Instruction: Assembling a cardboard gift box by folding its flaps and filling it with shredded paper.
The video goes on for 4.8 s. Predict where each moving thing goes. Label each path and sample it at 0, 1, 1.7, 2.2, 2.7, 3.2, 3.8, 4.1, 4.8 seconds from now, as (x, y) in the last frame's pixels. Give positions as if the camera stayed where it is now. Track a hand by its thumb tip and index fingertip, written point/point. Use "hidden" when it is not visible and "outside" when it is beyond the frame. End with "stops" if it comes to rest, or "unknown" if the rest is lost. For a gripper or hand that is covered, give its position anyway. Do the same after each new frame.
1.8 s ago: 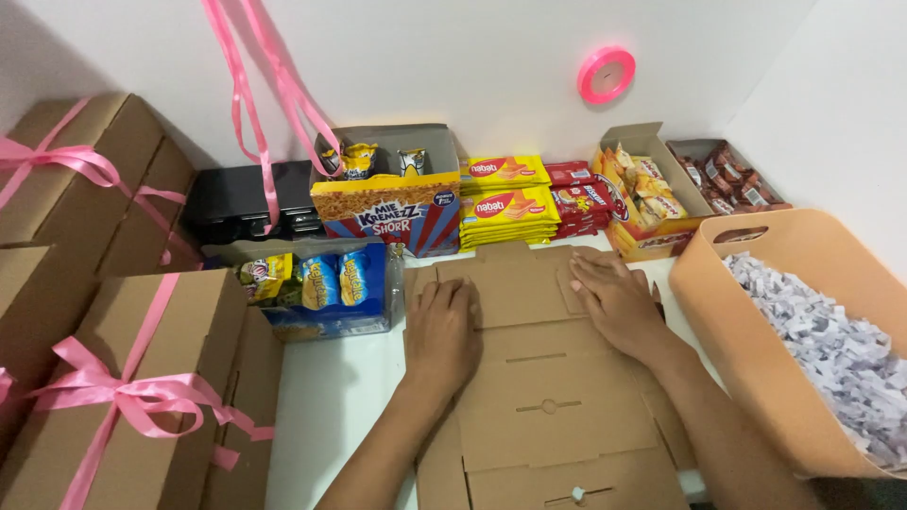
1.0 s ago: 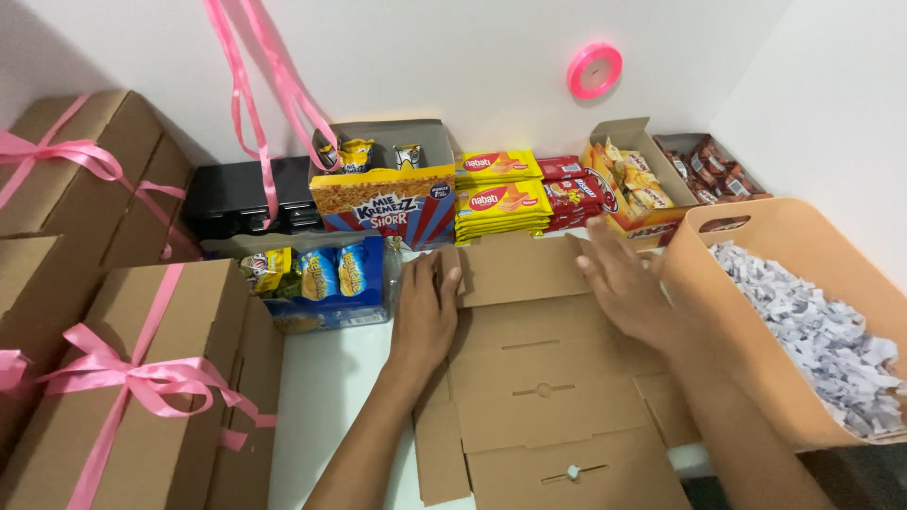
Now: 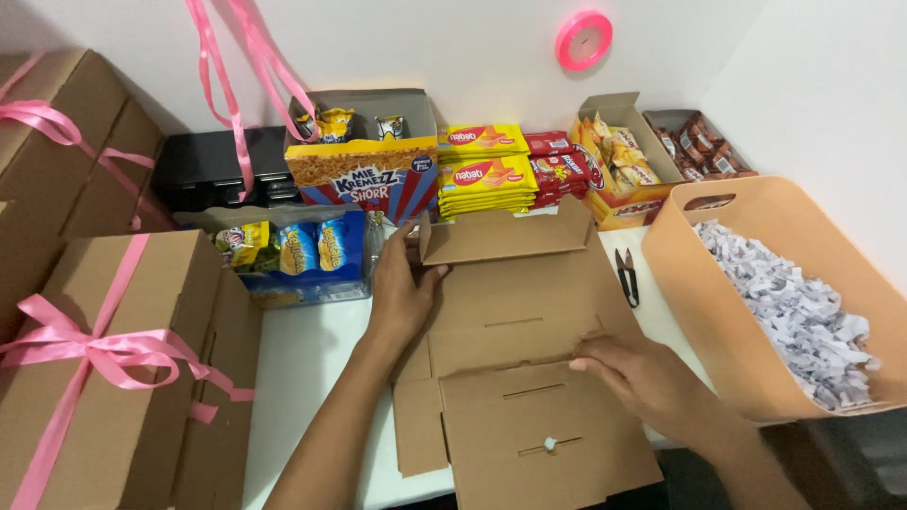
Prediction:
left hand: (443, 268)/(414, 222) (428, 272)/(413, 226) (468, 297)/(416, 221) (435, 297)/(421, 276) (418, 260)/(399, 286) (446, 304)/(427, 282) (445, 299)/(428, 298) stops
right hand: (577, 366)/(581, 365) (556, 264)/(570, 244) (551, 273)/(578, 248) (554, 278)/(583, 257) (552, 278)/(584, 256) (556, 283)/(583, 245) (545, 343)/(577, 284) (462, 383)/(489, 305) (535, 351)/(563, 290)

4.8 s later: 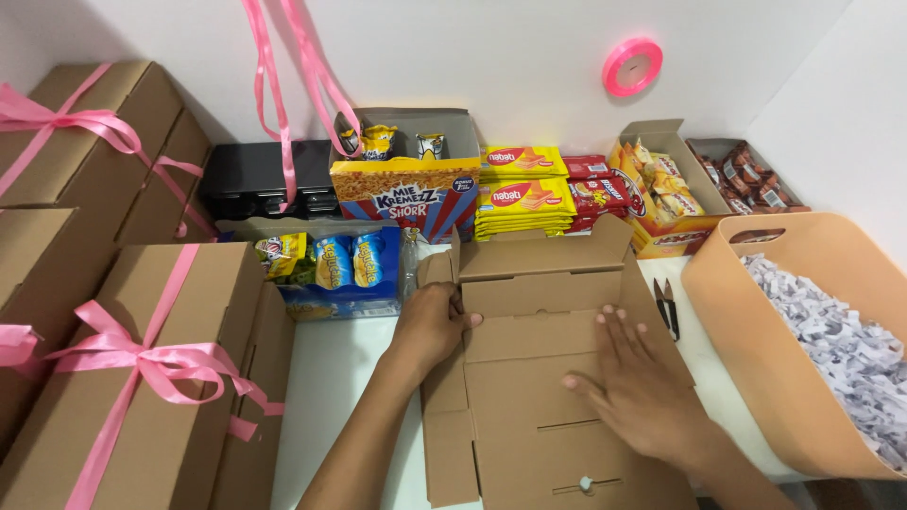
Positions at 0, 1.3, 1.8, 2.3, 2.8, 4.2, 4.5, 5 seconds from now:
right hand: (568, 380)/(599, 318) (447, 423)/(479, 334) (591, 376)/(617, 318) (456, 424)/(483, 340) (577, 386)/(578, 325) (543, 386)/(575, 322) (448, 425)/(473, 339) (577, 382)/(598, 323)

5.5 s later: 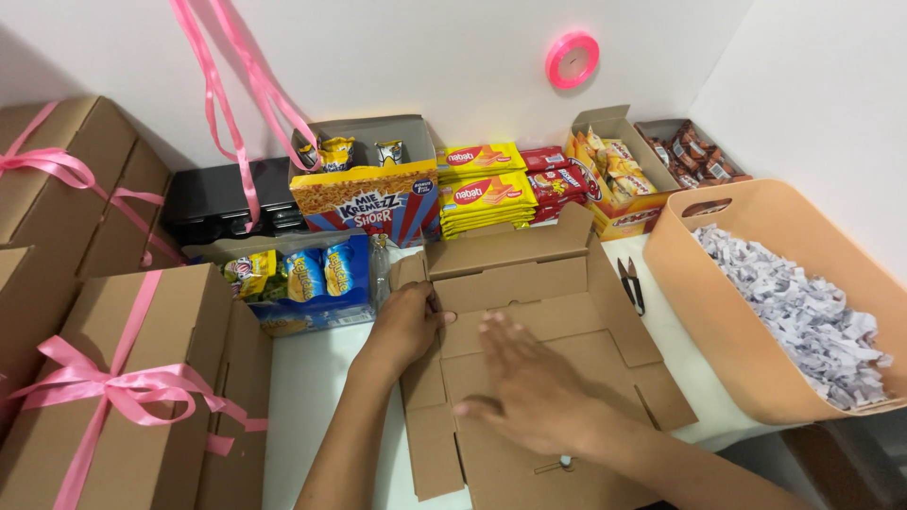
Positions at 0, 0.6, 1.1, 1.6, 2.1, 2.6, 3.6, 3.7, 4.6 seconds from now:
left hand: (452, 317)/(434, 316) (450, 316)/(435, 315) (447, 314)/(435, 313) (451, 316)/(435, 314) (452, 313)/(435, 316) (449, 316)/(435, 310) (434, 375)/(462, 359) (437, 377)/(468, 360) (447, 378)/(473, 356)
right hand: (454, 405)/(480, 328) (559, 364)/(582, 306) (422, 410)/(449, 329) (549, 353)/(579, 306) (405, 414)/(429, 351) (581, 339)/(580, 307) (637, 377)/(620, 329) (641, 370)/(619, 331) (629, 333)/(595, 248)

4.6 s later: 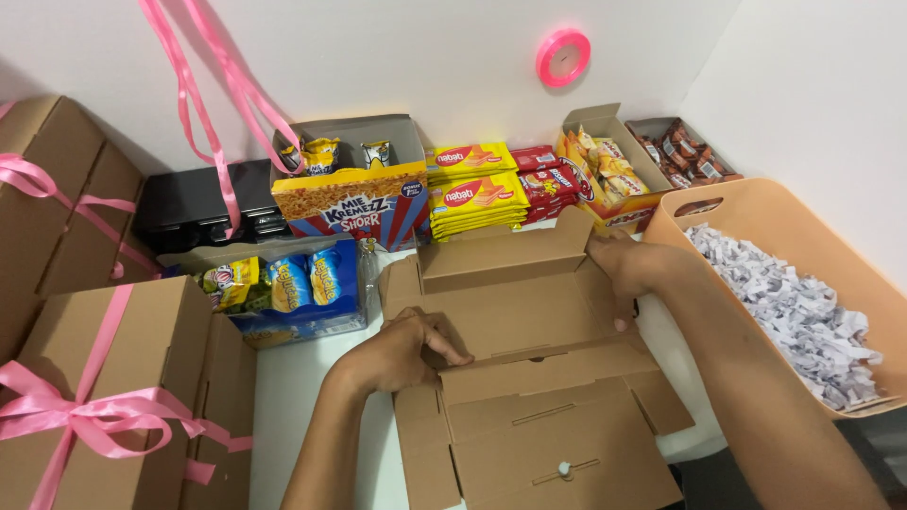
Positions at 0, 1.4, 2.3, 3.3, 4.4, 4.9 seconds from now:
left hand: (441, 388)/(467, 364) (441, 401)/(466, 368) (440, 400)/(464, 366) (431, 409)/(470, 362) (441, 407)/(487, 343) (546, 326)/(560, 312)
right hand: (624, 337)/(588, 250) (600, 323)/(597, 281) (585, 280)/(596, 264) (567, 277)/(569, 278) (573, 324)/(558, 301) (570, 328)/(555, 300)

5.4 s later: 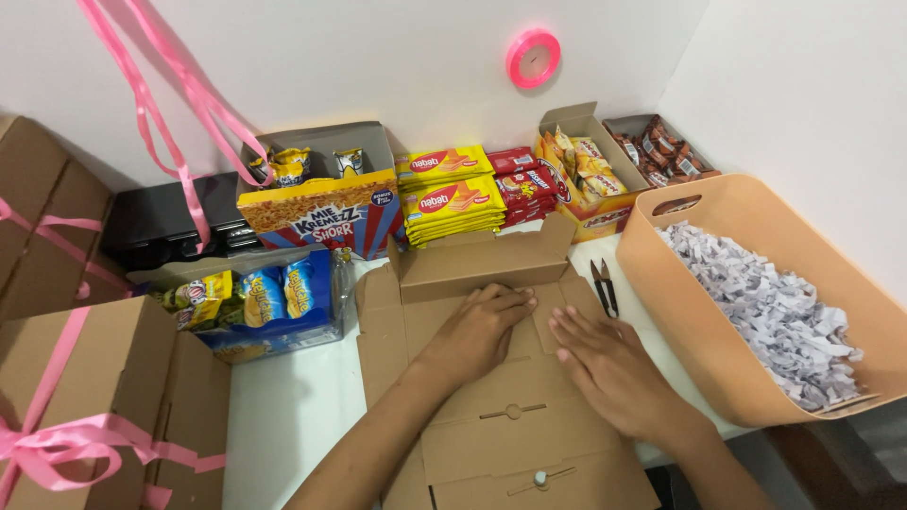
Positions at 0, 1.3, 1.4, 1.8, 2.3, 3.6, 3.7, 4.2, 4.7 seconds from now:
right hand: (563, 355)/(549, 323) (539, 375)/(531, 327) (539, 387)/(531, 346) (553, 331)/(548, 298) (568, 350)/(554, 318) (552, 383)/(543, 343) (548, 365)/(539, 328) (558, 385)/(547, 347) (550, 362)/(542, 320)

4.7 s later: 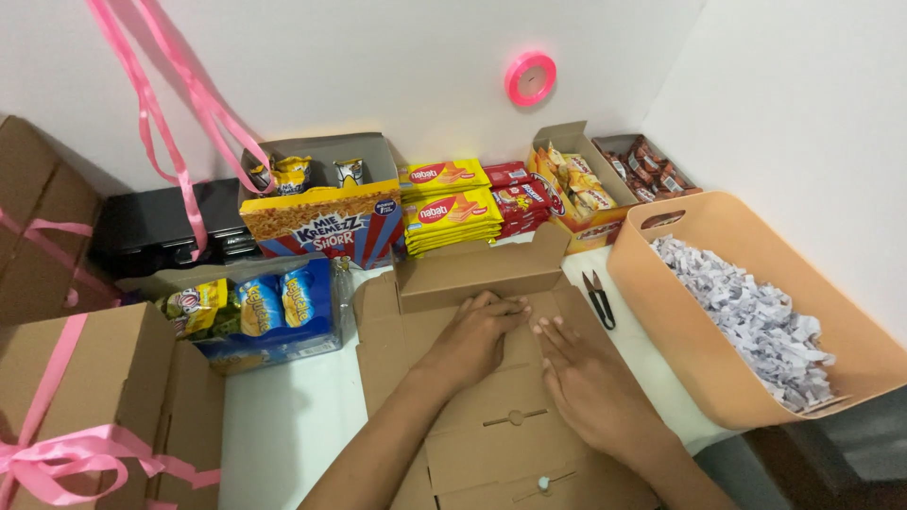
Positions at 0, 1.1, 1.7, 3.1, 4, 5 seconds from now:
left hand: (494, 334)/(533, 308) (494, 334)/(536, 311) (497, 336)/(537, 316) (495, 335)/(531, 311) (505, 332)/(522, 327) (389, 347)/(388, 347)
right hand: (546, 368)/(538, 327) (562, 345)/(552, 313) (551, 371)/(537, 333) (547, 362)/(533, 326) (537, 326)/(535, 306) (523, 347)/(520, 309)

